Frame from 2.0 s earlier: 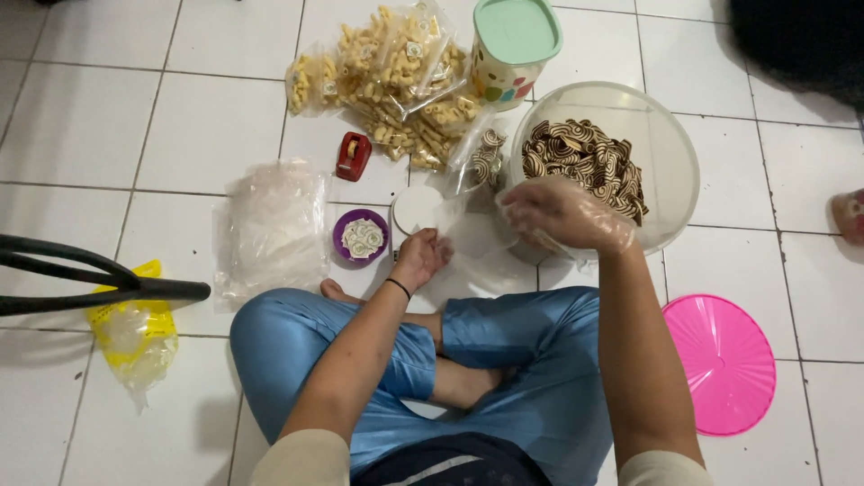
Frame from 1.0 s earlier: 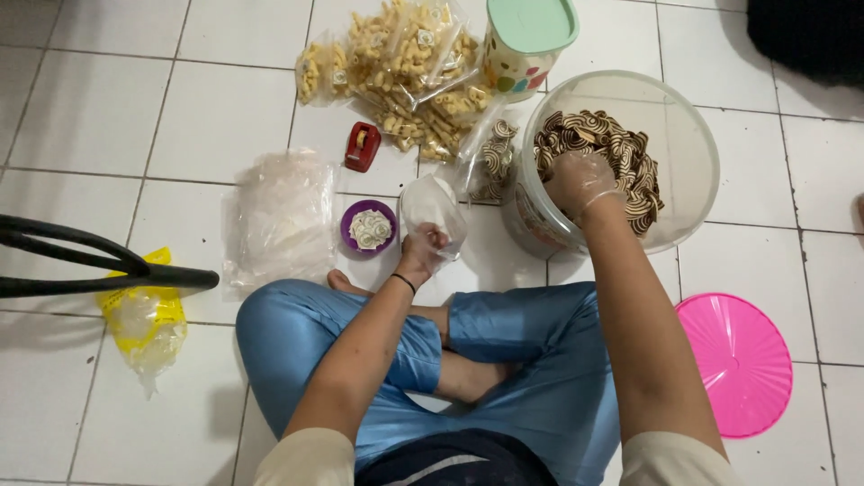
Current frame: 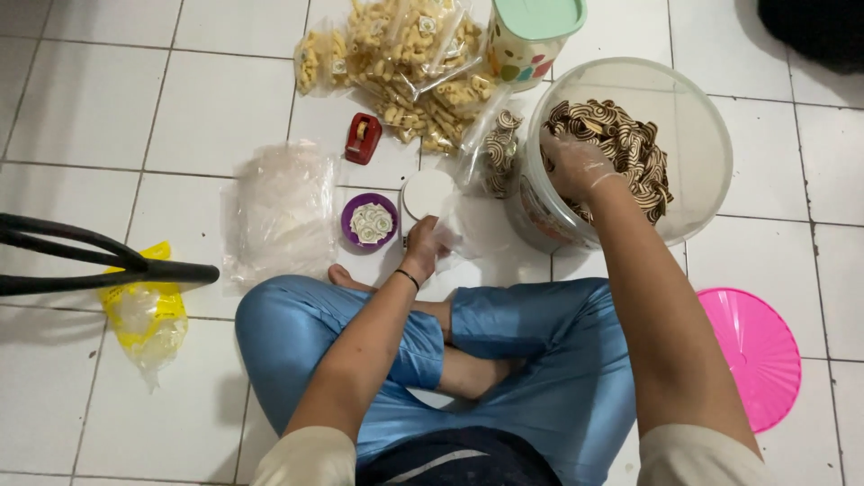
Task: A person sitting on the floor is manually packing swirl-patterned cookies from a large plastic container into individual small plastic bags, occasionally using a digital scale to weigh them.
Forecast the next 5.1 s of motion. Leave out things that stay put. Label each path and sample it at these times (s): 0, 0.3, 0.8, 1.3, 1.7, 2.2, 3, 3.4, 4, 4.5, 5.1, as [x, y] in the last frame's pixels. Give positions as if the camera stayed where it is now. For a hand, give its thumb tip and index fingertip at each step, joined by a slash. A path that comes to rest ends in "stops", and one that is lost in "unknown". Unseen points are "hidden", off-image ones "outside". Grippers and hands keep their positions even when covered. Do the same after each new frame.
small clear plastic bag: [467, 227] [454, 217] [456, 217] [461, 221] [475, 237] [467, 222] [472, 226] [475, 225] [475, 224] [473, 221] [468, 203]
handful of swirl cookies: hidden hidden [573, 137] [489, 220] [475, 225] [455, 233] [452, 229] [452, 230] [452, 231] hidden hidden
handful of swirl cookies: hidden hidden hidden hidden hidden hidden hidden hidden [516, 183] [452, 229] hidden
left hand: [437, 215]/[444, 221] [449, 231]/[445, 227] [438, 216]/[443, 223] [441, 215]/[445, 226] [447, 217]/[451, 227] [443, 196]/[458, 212] [439, 200]/[451, 213] [447, 205]/[449, 210] [447, 209]/[448, 211] [432, 200]/[439, 196] [428, 198]/[431, 186]
right hand: [538, 174]/[541, 138] [556, 165]/[545, 146] [571, 158]/[569, 129] [502, 240]/[492, 222] [492, 243]/[474, 224] [483, 221]/[457, 196] [578, 197]/[573, 182] [579, 188]/[574, 177] [516, 202]/[512, 192] [508, 196]/[537, 203] [489, 199]/[488, 205]

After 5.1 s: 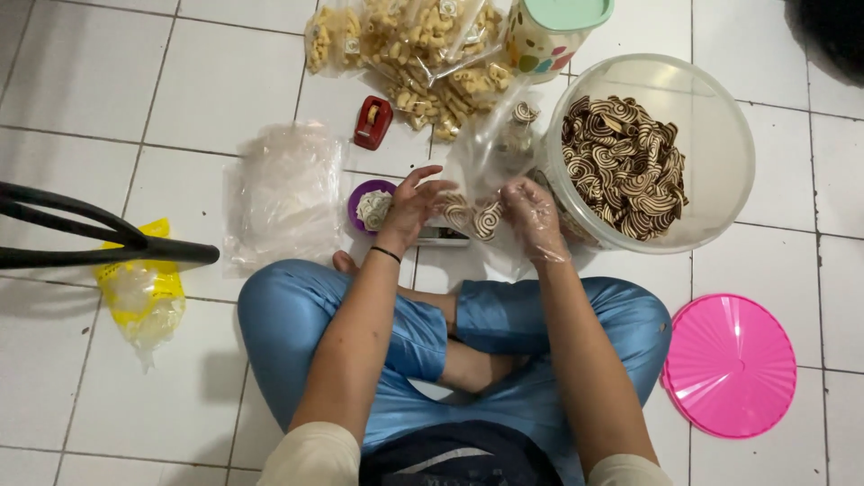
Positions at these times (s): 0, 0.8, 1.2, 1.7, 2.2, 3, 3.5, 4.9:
small clear plastic bag: [478, 189] [452, 191] [451, 189] [445, 201] [444, 188] [443, 185] [443, 185] [444, 200]
left hand: [437, 182]/[440, 168] [422, 172]/[441, 196] [422, 175]/[437, 185] [416, 172]/[425, 190] [406, 167]/[422, 185] [410, 180]/[410, 185] [412, 185]/[412, 188] [409, 179]/[422, 186]
right hand: [501, 186]/[499, 192] [463, 188]/[468, 195] [478, 179]/[484, 178] [483, 173]/[486, 177] [470, 181]/[469, 184] [483, 187]/[489, 172] [486, 210]/[486, 207] [445, 245]/[444, 235]

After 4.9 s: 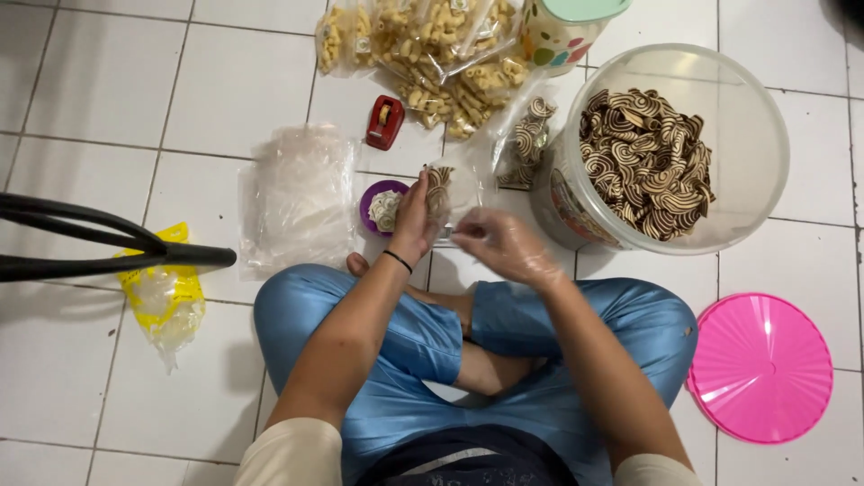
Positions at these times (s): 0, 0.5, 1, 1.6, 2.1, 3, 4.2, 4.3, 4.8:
small clear plastic bag: [456, 196] [465, 197] [461, 195] [462, 198] [458, 199] [460, 199] [476, 227] [474, 225] [469, 213]
left hand: [422, 174]/[435, 180] [428, 176]/[443, 186] [427, 172]/[440, 187] [429, 170]/[444, 192] [423, 170]/[440, 192] [425, 169]/[445, 187] [468, 202]/[463, 223] [464, 201]/[461, 223] [459, 202]/[460, 218]
right hand: [457, 243]/[456, 233] [588, 211]/[580, 200] [614, 164]/[615, 151] [603, 201]/[601, 167] [595, 197]/[590, 202] [534, 187]/[518, 181] [494, 218]/[499, 208] [492, 231]/[486, 223] [485, 217]/[486, 201]

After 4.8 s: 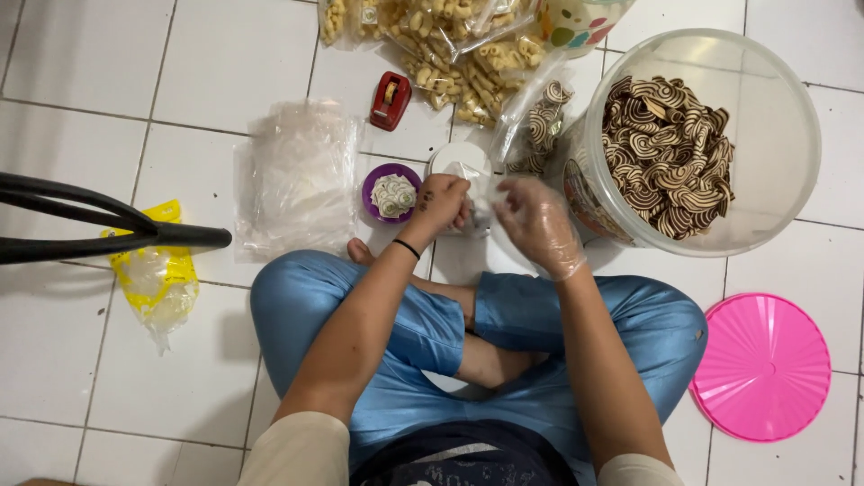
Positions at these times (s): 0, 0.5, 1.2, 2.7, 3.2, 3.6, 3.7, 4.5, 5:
small clear plastic bag: [477, 200] [464, 184] [462, 172] [488, 193] [487, 201] [489, 201] [490, 200] [468, 180] [462, 173]
left hand: [466, 186]/[467, 203] [430, 146]/[437, 170] [429, 160]/[435, 171] [462, 164]/[470, 182] [463, 175]/[477, 185] [462, 171]/[476, 188] [462, 171]/[474, 188] [426, 155]/[434, 172] [419, 165]/[396, 172]
right hand: [495, 205]/[496, 187] [489, 176]/[488, 185] [507, 196]/[508, 188] [504, 269]/[502, 240] [611, 170]/[603, 174] [643, 143]/[648, 119] [644, 135]/[649, 112] [512, 210]/[547, 161] [491, 164]/[485, 169]

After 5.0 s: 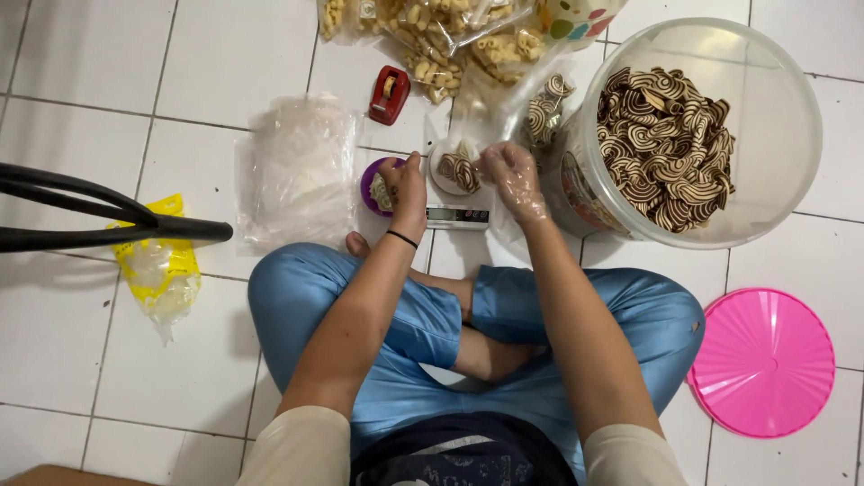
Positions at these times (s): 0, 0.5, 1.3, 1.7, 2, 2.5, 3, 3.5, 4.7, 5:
small clear plastic bag: [458, 159] [456, 160] [462, 161] [463, 174] [467, 186] [452, 190] [425, 179] [402, 162] [359, 127] [360, 120]
left hand: [415, 151]/[392, 158] [427, 153]/[416, 147] [440, 158]/[427, 150] [464, 181]/[474, 225] [436, 158]/[448, 164] [390, 166]/[408, 175] [405, 147]/[416, 161] [364, 123]/[379, 149] [275, 111]/[325, 121] [276, 114]/[331, 116]
right hand: [486, 150]/[481, 154] [520, 188]/[522, 182] [484, 182]/[500, 173] [483, 200]/[484, 193] [470, 231]/[472, 227] [478, 211]/[469, 204] [453, 162]/[454, 164] [436, 145]/[434, 164] [411, 170]/[414, 163] [409, 196]/[413, 189]

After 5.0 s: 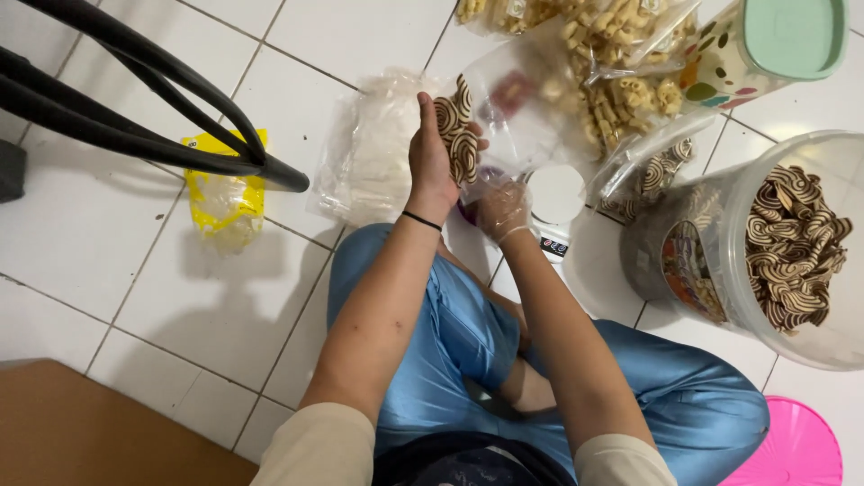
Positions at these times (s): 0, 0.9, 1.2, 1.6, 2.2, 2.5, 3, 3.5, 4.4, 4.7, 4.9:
small clear plastic bag: [491, 124] [499, 144] [538, 185] [558, 221] [566, 246] [590, 241] [580, 238] [579, 239] [553, 253] stops
small white label: hidden [516, 200] [567, 226] [590, 254] [608, 258] [632, 247] [588, 259] [574, 246] [565, 254] [544, 266] hidden
left hand: [416, 95]/[460, 111] [433, 107]/[470, 125] [508, 128]/[502, 148] [533, 183]/[506, 181] [553, 224]/[542, 245] [569, 226]/[557, 252] [574, 230]/[565, 256] [584, 246]/[564, 264] [555, 211]/[545, 224] [543, 206]/[525, 220] [548, 206]/[524, 219]
right hand: [483, 206]/[489, 200] [525, 190]/[519, 187] [627, 201]/[570, 209] [591, 243]/[587, 254] [593, 255]/[589, 265] [632, 251]/[626, 251] [591, 259]/[596, 255] [575, 251]/[578, 251] [572, 257]/[577, 252] [543, 270]/[553, 265] [537, 269]/[545, 266]

